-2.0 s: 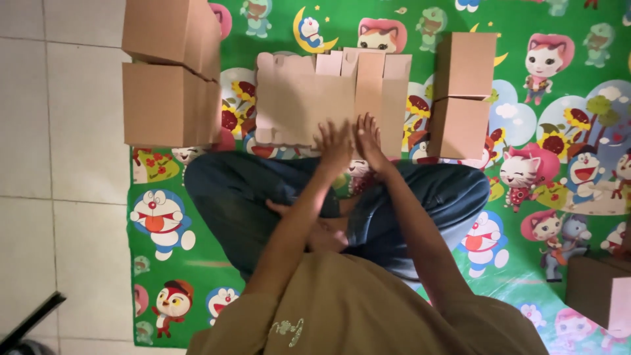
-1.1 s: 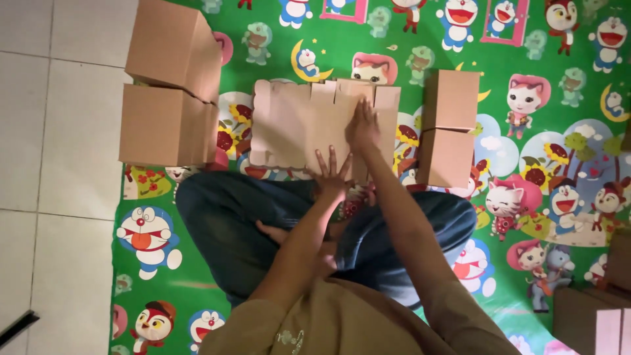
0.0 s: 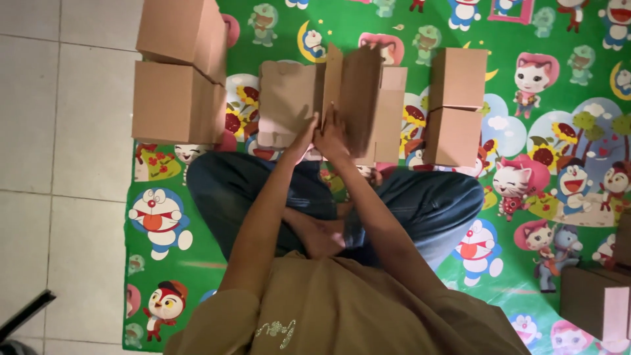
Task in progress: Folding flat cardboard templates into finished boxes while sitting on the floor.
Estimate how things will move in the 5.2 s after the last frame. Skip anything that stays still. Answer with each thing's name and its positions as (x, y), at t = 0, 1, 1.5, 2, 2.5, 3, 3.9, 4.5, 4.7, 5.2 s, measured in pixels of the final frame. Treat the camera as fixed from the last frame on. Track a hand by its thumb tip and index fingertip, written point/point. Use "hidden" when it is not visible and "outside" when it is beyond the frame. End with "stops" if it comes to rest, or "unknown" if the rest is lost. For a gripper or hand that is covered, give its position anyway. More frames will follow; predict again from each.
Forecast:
brown cardboard box template: (330, 104) (303, 109) (306, 111) (308, 107) (310, 113) (310, 110) (275, 105) (275, 97) (270, 93) (268, 91)
left hand: (317, 108)/(315, 114) (310, 127)/(291, 98) (320, 144)/(303, 105) (319, 142)/(301, 103) (324, 142)/(301, 105) (323, 142)/(303, 105) (273, 111)/(271, 116) (271, 120)/(262, 101) (270, 120)/(252, 93) (268, 115)/(254, 93)
right hand: (315, 131)/(330, 103) (328, 151)/(333, 125) (326, 149)/(321, 124) (318, 119)/(323, 95) (322, 96)/(327, 72) (325, 151)/(331, 131) (278, 143)/(282, 113) (276, 137)/(285, 109) (275, 141)/(275, 109) (279, 131)/(282, 104)

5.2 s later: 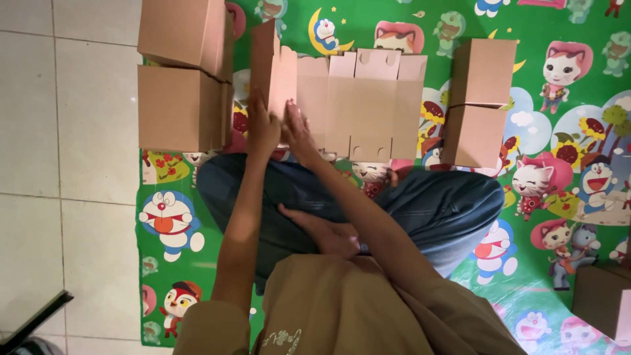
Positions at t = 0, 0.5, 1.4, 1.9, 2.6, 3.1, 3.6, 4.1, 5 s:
brown cardboard box template: (274, 87) (318, 96) (326, 117) (340, 106) (346, 117) (353, 128) (333, 119) (352, 122) (341, 121)
left hand: (274, 111)/(260, 88) (336, 131)/(330, 103) (345, 150)/(316, 111) (362, 143)/(342, 106) (334, 145)/(325, 115) (343, 155)/(336, 127) (348, 159)/(350, 128) (325, 136)/(302, 120) (296, 121)/(271, 94)
right hand: (285, 128)/(288, 100) (325, 133)/(315, 118) (347, 106)/(333, 119) (352, 117)/(353, 114) (359, 118)/(354, 120) (371, 121)/(357, 124) (372, 119)/(362, 114) (377, 111)/(373, 102) (404, 130)/(402, 130)

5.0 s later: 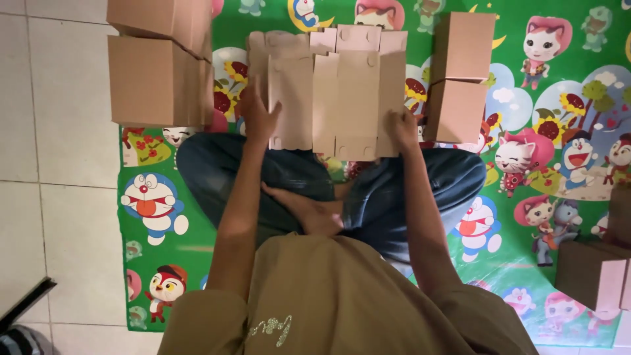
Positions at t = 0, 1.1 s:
left hand: (284, 102)/(257, 74) (334, 146)/(351, 126)
right hand: (395, 111)/(393, 111) (383, 141)/(376, 124)

